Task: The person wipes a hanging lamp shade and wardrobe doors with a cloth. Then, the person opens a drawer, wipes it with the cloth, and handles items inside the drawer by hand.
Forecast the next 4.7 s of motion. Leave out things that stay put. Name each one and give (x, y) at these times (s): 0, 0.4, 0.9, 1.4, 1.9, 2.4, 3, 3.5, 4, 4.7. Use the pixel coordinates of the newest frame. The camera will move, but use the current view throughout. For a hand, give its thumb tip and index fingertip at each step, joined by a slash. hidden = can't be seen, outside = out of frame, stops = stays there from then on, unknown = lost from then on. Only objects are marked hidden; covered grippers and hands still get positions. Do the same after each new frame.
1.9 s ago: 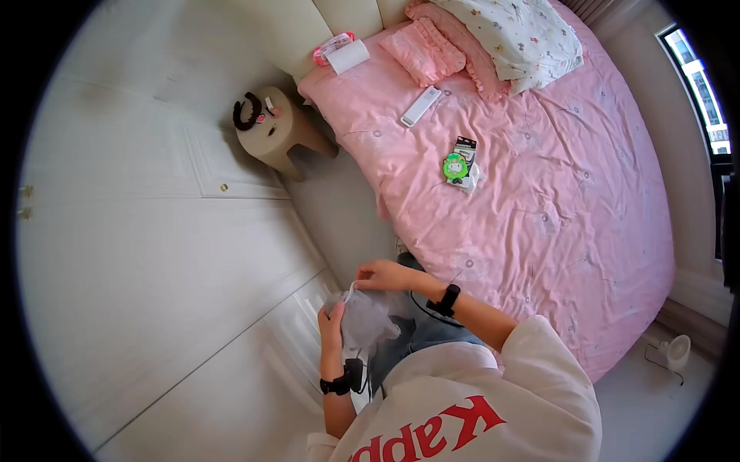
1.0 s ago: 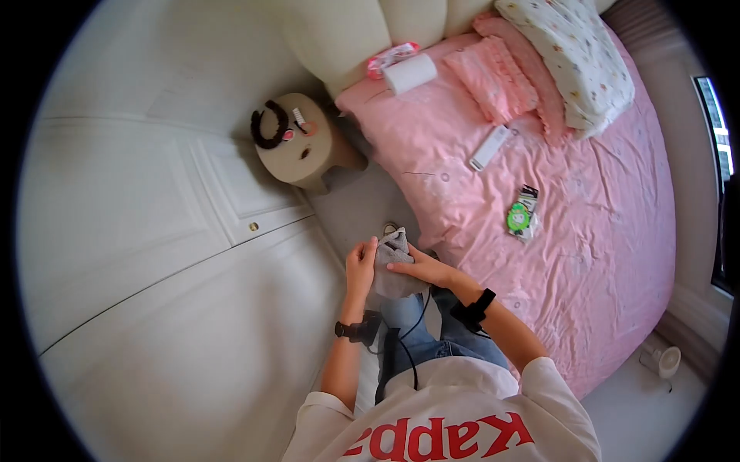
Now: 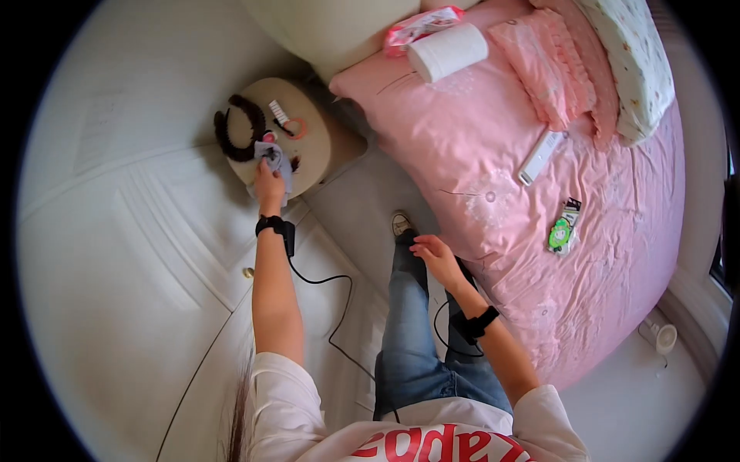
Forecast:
green bead-art figure: (560, 236) (560, 236) (560, 236) (547, 236) (541, 254) (544, 257) (569, 254) (553, 253) (543, 241) (542, 232)
Men's Biore box: (569, 215) (569, 215) (569, 215) (569, 215) (569, 215) (569, 215) (569, 215) (569, 215) (569, 215) (560, 229)
left hand: (274, 171)/(261, 157) (307, 198)/(285, 181) (516, 251)/(524, 240) (560, 231)/(560, 210) (550, 259)/(546, 250) (554, 243)/(552, 239) (555, 241)/(563, 244) (560, 241)/(563, 234) (565, 243)/(562, 229) (559, 233)/(556, 223)
right hand: (417, 247)/(414, 240) (479, 252)/(479, 247) (530, 268)/(533, 269) (556, 265)/(555, 262) (568, 266)/(568, 254) (566, 257)/(567, 246) (591, 250)/(589, 239) (578, 250)/(576, 245) (571, 240)/(573, 237) (563, 240)/(566, 238)

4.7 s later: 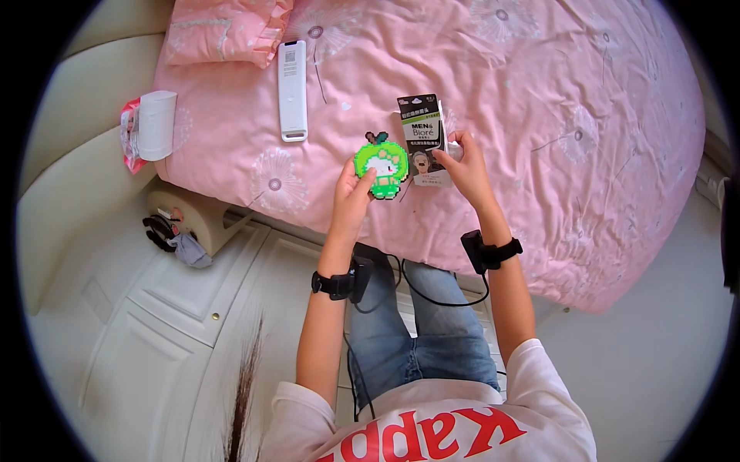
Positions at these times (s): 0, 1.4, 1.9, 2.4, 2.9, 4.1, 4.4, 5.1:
green bead-art figure: (382, 166) (317, 195) (304, 211) (291, 227) (280, 242) (285, 250) (287, 249) hidden
Men's Biore box: (424, 139) (347, 175) (370, 214) (312, 206) (288, 203) (296, 216) (301, 213) hidden
white tissue: (452, 141) (475, 175) (505, 110) (435, 145) (457, 188) (420, 228) (413, 236) (419, 238)
left hand: (374, 167)/(373, 150) (336, 197)/(319, 173) (347, 240)/(338, 243) (313, 228)/(292, 221) (293, 230)/(267, 223) (299, 242)/(273, 234) (303, 241)/(277, 231) unknown
right hand: (435, 153)/(447, 143) (476, 165)/(482, 148) (502, 116)/(502, 95) (439, 157)/(428, 133) (457, 202)/(447, 172) (421, 240)/(412, 213) (421, 244)/(412, 224) (420, 239)/(414, 225)

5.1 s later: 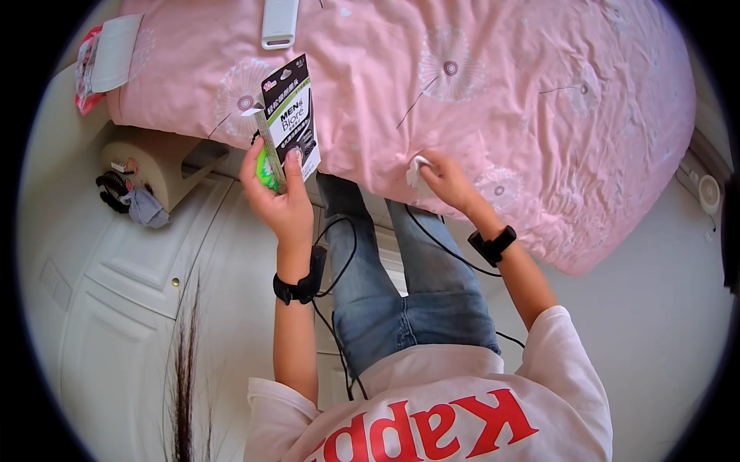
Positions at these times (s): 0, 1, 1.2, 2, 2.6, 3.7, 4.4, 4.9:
green bead-art figure: hidden (271, 182) (275, 182) (268, 175) (253, 172) hidden hidden hidden
orange bead-art figure: hidden hidden hidden hidden hidden (275, 263) outside outside
Men's Biore box: hidden (296, 122) (304, 123) (292, 135) (277, 141) (310, 288) outside hidden
white tissue: (416, 172) (396, 174) (401, 168) (424, 145) hidden (423, 330) hidden hidden
pink bed cover: (462, 69) (482, 74) (483, 71) (484, 67) (481, 70) hidden hidden hidden
right hand: (420, 172)/(413, 156) (403, 186)/(403, 184) (397, 189)/(395, 190) (430, 155)/(428, 138) (403, 216)/(398, 211) (423, 326)/(389, 293) unknown

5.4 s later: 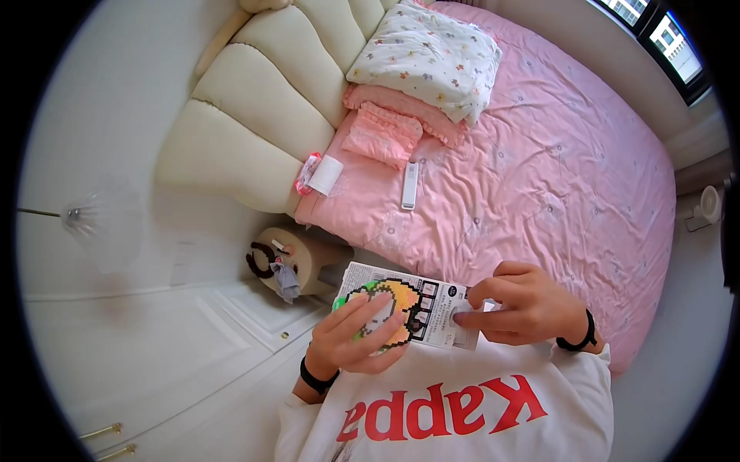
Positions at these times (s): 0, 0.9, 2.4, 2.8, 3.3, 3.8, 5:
green bead-art figure: (342, 304) hidden (373, 295) (378, 291) (380, 286) (376, 284) (368, 286)
Men's Biore box: (410, 307) (421, 289) (415, 281) (421, 276) (418, 273) (411, 275) (399, 273)
white tissue: (491, 306) (511, 261) (499, 225) (479, 221) (467, 255) (462, 268) (451, 261)
Biore nose strip sachet: (465, 321) (475, 250) (459, 219) (447, 223) hidden hidden hidden
left hand: (397, 339)/(402, 344) (405, 306)/(401, 287) (395, 301)/(383, 278) (400, 296)/(387, 273) (399, 288)/(386, 266) (391, 285)/(381, 266) (381, 286)/(374, 268)
right hand: (484, 324)/(465, 320) (488, 239)/(486, 220) (475, 217)/(468, 193) (458, 227)/(452, 212) (440, 224)/(429, 229) (433, 254)/(422, 239) (426, 248)/(412, 234)

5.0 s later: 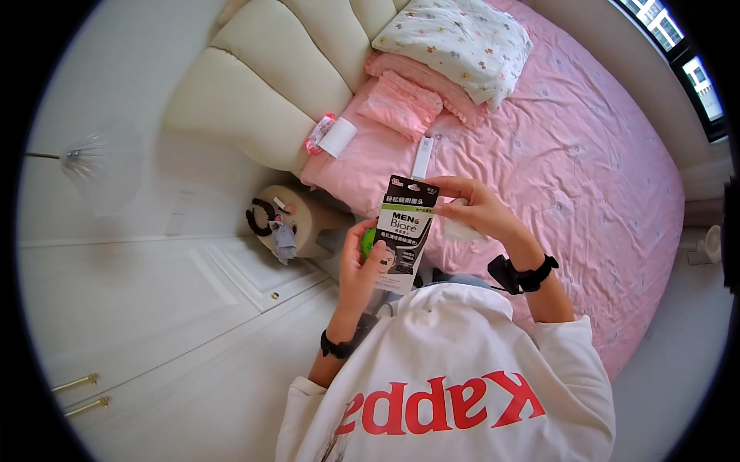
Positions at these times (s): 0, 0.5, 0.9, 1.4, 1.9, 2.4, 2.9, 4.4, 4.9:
Men's Biore box: (404, 231) (400, 226) (401, 221) (396, 220) (397, 222) (402, 229) (406, 230) (406, 232) (430, 209)
white tissue: (460, 225) (451, 223) (451, 216) (449, 215) (451, 209) (472, 217) (474, 219) (440, 222) (471, 203)
right hand: (436, 207)/(423, 191) (437, 204)/(426, 186) (436, 198)/(424, 182) (431, 200)/(420, 184) (428, 200)/(413, 177) (449, 211)/(433, 200) (456, 228)/(432, 208) (420, 204)/(418, 195) (450, 183)/(450, 180)

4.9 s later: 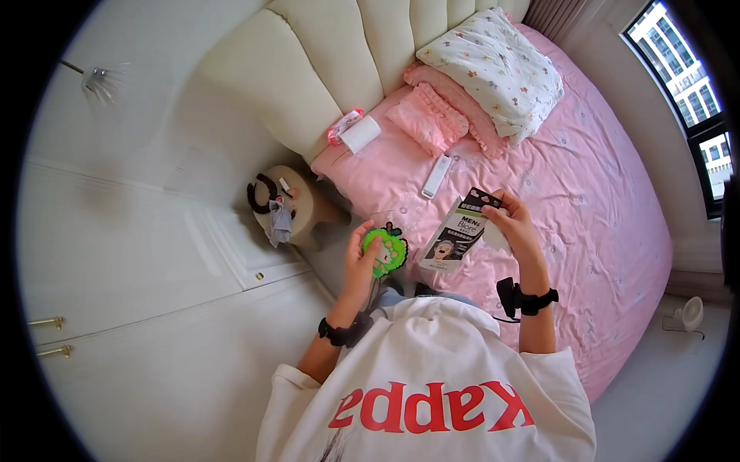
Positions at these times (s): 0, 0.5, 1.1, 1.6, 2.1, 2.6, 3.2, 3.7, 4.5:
grey cloth: (279, 222) (279, 222) (279, 222) (279, 222) (279, 217) (300, 272) (316, 271) (303, 260) (377, 290)
green bead-art figure: (385, 248) (369, 250) hidden hidden (310, 213) (300, 211) (289, 208) stops
Men's Biore box: (459, 230) (390, 250) (318, 241) (325, 226) (315, 204) (285, 222) (283, 216) stops
white tissue: (496, 233) (407, 247) (341, 270) (344, 242) (334, 208) (296, 237) (298, 223) (298, 222) hidden
left hand: (379, 240)/(373, 223) (365, 245)/(371, 237) (311, 249)/(316, 243) (290, 234)/(289, 232) (283, 225)/(270, 222) (301, 279)/(295, 285) (313, 281)/(311, 285) (294, 267)/(295, 271) (360, 275)/(365, 278)
right hand: (482, 210)/(482, 207) (395, 219)/(396, 216) (330, 253)/(332, 250) (330, 228)/(331, 228) (321, 204)/(323, 205) (287, 226)/(295, 224) (289, 211)/(294, 206) (297, 217)/(296, 214) (380, 275)/(379, 276)

